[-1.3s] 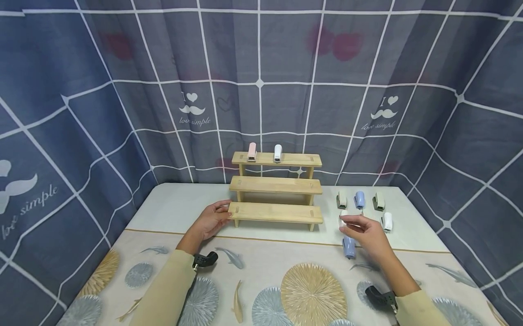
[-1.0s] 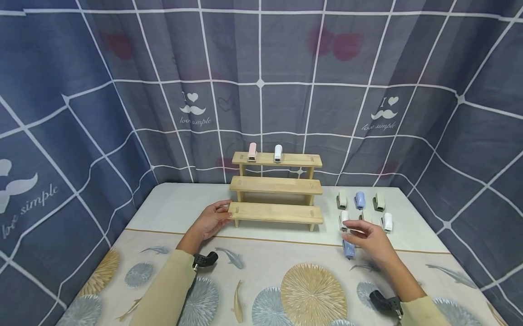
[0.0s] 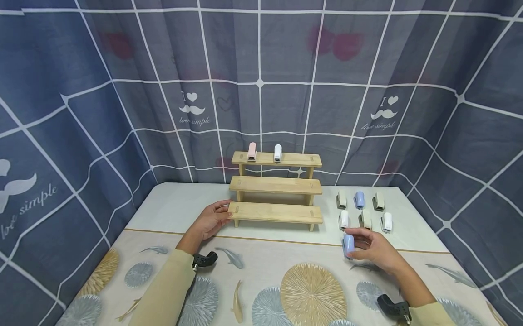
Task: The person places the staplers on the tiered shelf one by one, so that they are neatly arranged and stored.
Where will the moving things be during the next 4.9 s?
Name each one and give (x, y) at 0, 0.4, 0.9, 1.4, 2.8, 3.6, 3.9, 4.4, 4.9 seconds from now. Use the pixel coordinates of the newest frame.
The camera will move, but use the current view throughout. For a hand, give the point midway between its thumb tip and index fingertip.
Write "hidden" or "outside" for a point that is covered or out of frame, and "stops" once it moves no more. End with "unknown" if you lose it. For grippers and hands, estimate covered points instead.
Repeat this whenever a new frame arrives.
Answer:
blue stapler: (348, 245) (349, 245) (349, 246) (348, 245) (344, 234) (331, 225) (327, 222) (320, 209) (315, 195)
right hand: (348, 246) (348, 247) (347, 248) (347, 248) (343, 236) (329, 226) (326, 224) (320, 210) (315, 196)

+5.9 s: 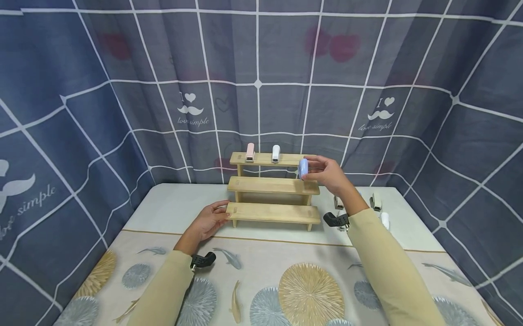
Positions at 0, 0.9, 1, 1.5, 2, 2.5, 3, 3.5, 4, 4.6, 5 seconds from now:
blue stapler: (303, 168) (302, 152) stops
right hand: (303, 168) (301, 151) (300, 151) (299, 153) (299, 153) (301, 152) (308, 157) (313, 171) (324, 190) (348, 211) (363, 217)

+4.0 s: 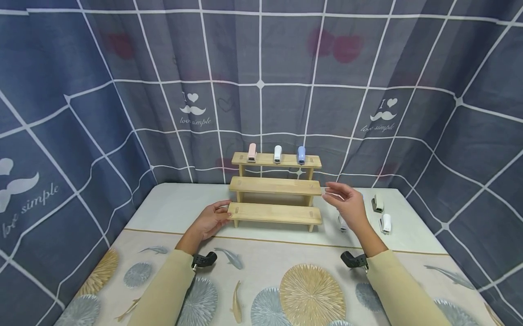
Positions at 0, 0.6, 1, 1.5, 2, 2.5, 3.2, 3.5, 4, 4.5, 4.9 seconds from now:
right hand: (326, 190) (350, 212) (365, 218) (384, 218) (386, 220) (386, 223) (385, 225) (385, 225) (385, 226) (384, 226) (379, 223)

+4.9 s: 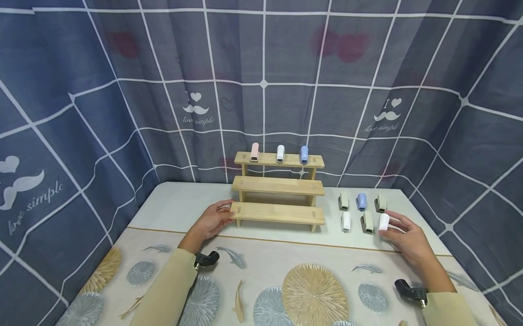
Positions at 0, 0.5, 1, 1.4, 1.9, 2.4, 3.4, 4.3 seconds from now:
white stapler: (383, 224) (369, 222) (354, 221) (339, 221) (322, 218) (307, 213) (284, 198) (262, 186)
right hand: (382, 224) (368, 223) (353, 223) (338, 222) (320, 219) (306, 214) (281, 199) (258, 186)

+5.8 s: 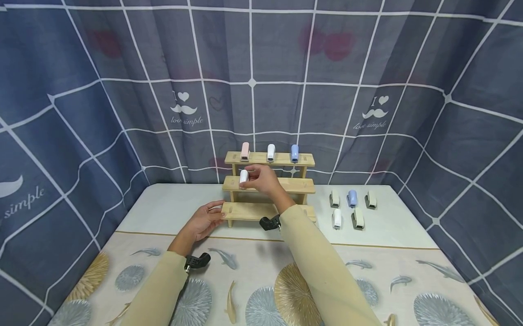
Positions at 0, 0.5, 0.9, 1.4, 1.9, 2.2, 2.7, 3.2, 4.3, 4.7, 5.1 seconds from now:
right hand: (239, 178) (239, 179) (240, 178) (247, 178) (261, 183) (272, 189) (300, 202) (326, 208) (358, 213) stops

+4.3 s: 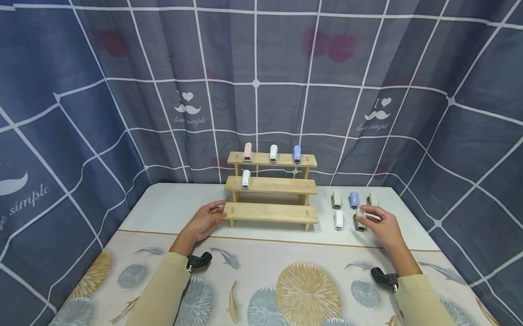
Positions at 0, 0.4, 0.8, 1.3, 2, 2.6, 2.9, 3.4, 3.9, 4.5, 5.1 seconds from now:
cream stapler: (360, 220) (359, 220) (359, 220) (359, 219) (359, 219) (359, 220) (359, 219) (357, 217) (350, 219) (337, 220) (324, 217)
right hand: (360, 214) (359, 215) (359, 216) (359, 219) (358, 221) (357, 221) (358, 218) (356, 219) (350, 220) (336, 220) (324, 218)

